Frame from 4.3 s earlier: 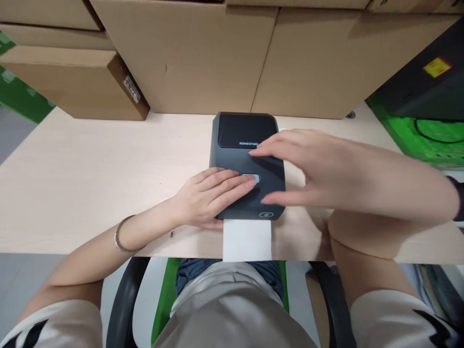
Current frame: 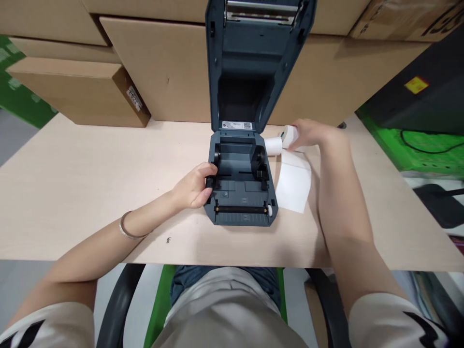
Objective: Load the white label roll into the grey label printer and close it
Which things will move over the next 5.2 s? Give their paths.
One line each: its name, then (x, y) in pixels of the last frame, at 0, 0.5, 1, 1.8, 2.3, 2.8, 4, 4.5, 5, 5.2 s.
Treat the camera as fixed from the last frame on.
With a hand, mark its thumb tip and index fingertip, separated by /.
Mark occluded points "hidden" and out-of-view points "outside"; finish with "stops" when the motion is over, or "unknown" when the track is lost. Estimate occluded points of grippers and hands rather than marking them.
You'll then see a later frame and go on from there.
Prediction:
small white label roll: (273, 146) (271, 148) (285, 133) (231, 167) (231, 165) (228, 165) (236, 166) stops
left hand: (213, 193)/(216, 179) (213, 193)/(216, 180) (214, 194)/(218, 179) (214, 194)/(219, 179) (214, 194)/(219, 179) (214, 195)/(220, 179) (212, 193)/(226, 177) (229, 233)/(241, 204) (231, 233)/(237, 230) (232, 234)/(235, 230)
right hand: (286, 145)/(290, 126) (275, 143)/(267, 143) (282, 141)/(268, 130) (232, 162)/(222, 151) (250, 181)/(233, 164) (249, 209)/(236, 220) (243, 224)/(229, 204) (238, 241)/(246, 243) (296, 73)/(268, 77) (303, 66)/(257, 81)

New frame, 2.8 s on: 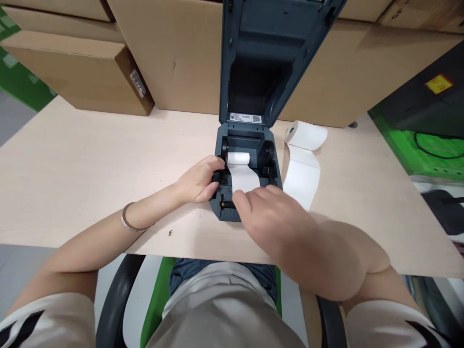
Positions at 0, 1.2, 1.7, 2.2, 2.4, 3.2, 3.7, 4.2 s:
grey label printer lid: (268, 50) (268, 50) (268, 50) (268, 50) (273, 43) (261, 124) (254, 166) (254, 166)
left hand: (220, 190)/(226, 173) (217, 187)/(232, 172) (234, 229)/(247, 201) (235, 229)/(241, 226) (236, 230)/(239, 227) (230, 230)/(240, 243) (230, 228)/(244, 206) (236, 230)/(244, 201)
right hand: (256, 206)/(241, 217) (249, 221)/(235, 200) (244, 238)/(252, 241) (317, 62)/(283, 66) (327, 53)/(271, 70) unknown

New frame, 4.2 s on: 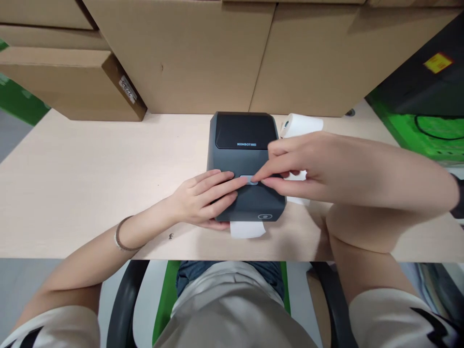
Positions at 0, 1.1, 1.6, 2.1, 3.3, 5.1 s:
grey label printer lid: (246, 164) (261, 124) (256, 69) (253, 45) (255, 37) (255, 37)
large white label roll: (302, 126) (302, 126) (302, 126) (302, 126) (302, 126) (340, 90)
small white label roll: hidden (241, 168) (241, 168) (241, 168) (242, 142) (272, 130)
left hand: (235, 230)/(240, 200) (228, 221)/(226, 198) (231, 226)/(232, 212) unknown
right hand: (269, 175)/(264, 188) (268, 171)/(278, 71) unknown

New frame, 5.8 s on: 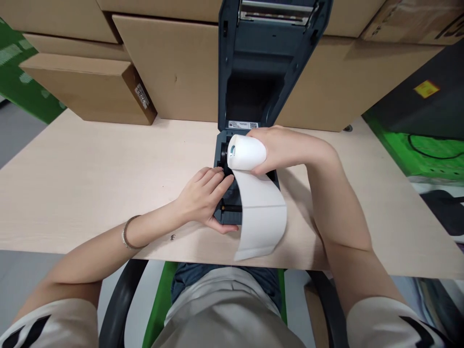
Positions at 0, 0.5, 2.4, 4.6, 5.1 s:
grey label printer lid: (265, 60) (265, 60) (252, 170) (274, 69) (265, 60)
left hand: (237, 232)/(239, 178) (232, 236)/(239, 176) (226, 247)/(240, 217) (223, 247)/(245, 217) (223, 249)/(245, 224)
right hand: (253, 172)/(248, 153) (242, 176)/(239, 157) (264, 183)/(238, 122) (307, 65)/(300, 30) (262, 106)/(275, 57)

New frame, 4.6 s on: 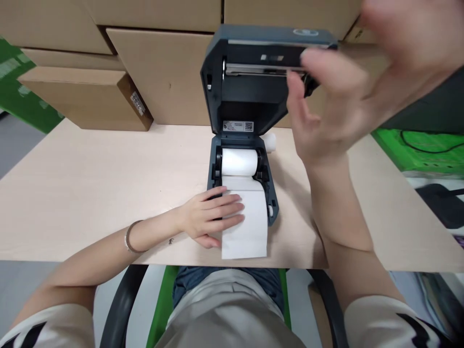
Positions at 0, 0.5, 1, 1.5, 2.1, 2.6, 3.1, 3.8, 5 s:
grey label printer lid: (260, 75) (252, 67) stops
large white label roll: (240, 161) (240, 161) (240, 161) (237, 161) (247, 139) (298, 132) (296, 135) (290, 144) (290, 144)
small white label roll: (270, 142) (270, 142) (270, 142) (270, 142) (270, 142) (270, 142) (270, 142) (281, 126) (233, 165)
left hand: (219, 249)/(242, 218) (221, 251)/(242, 225) (211, 247)/(240, 217) (217, 207)/(230, 171) (216, 206)/(219, 169) (216, 205)/(221, 169) stops
right hand: (289, 71)/(283, 38) (253, 110)/(263, 63) (242, 138)/(235, 105) (237, 176)/(234, 160) (250, 160)/(247, 128) (295, 144)/(297, 124) unknown

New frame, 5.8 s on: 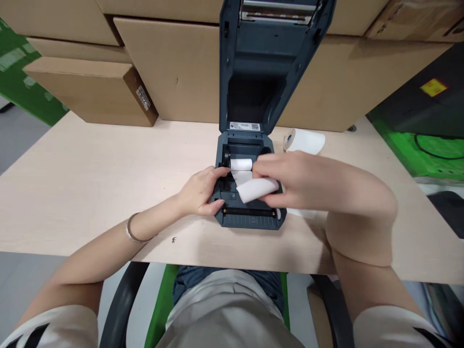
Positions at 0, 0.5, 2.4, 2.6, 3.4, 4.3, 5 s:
grey label printer lid: (266, 60) (266, 60) (266, 60) (263, 84) (253, 175) (252, 174) (265, 151)
small white label roll: (241, 165) (242, 166) (244, 167) (245, 167) (251, 236) (249, 235) (249, 208)
left hand: (223, 205)/(231, 172) (222, 204)/(231, 172) (235, 236)/(235, 243) (233, 236)/(237, 254) (234, 233)/(242, 239) (231, 235)/(242, 216) (240, 240)/(246, 240)
right hand: (266, 191)/(265, 192) (270, 228)/(241, 218) (331, 55)/(310, 64) unknown

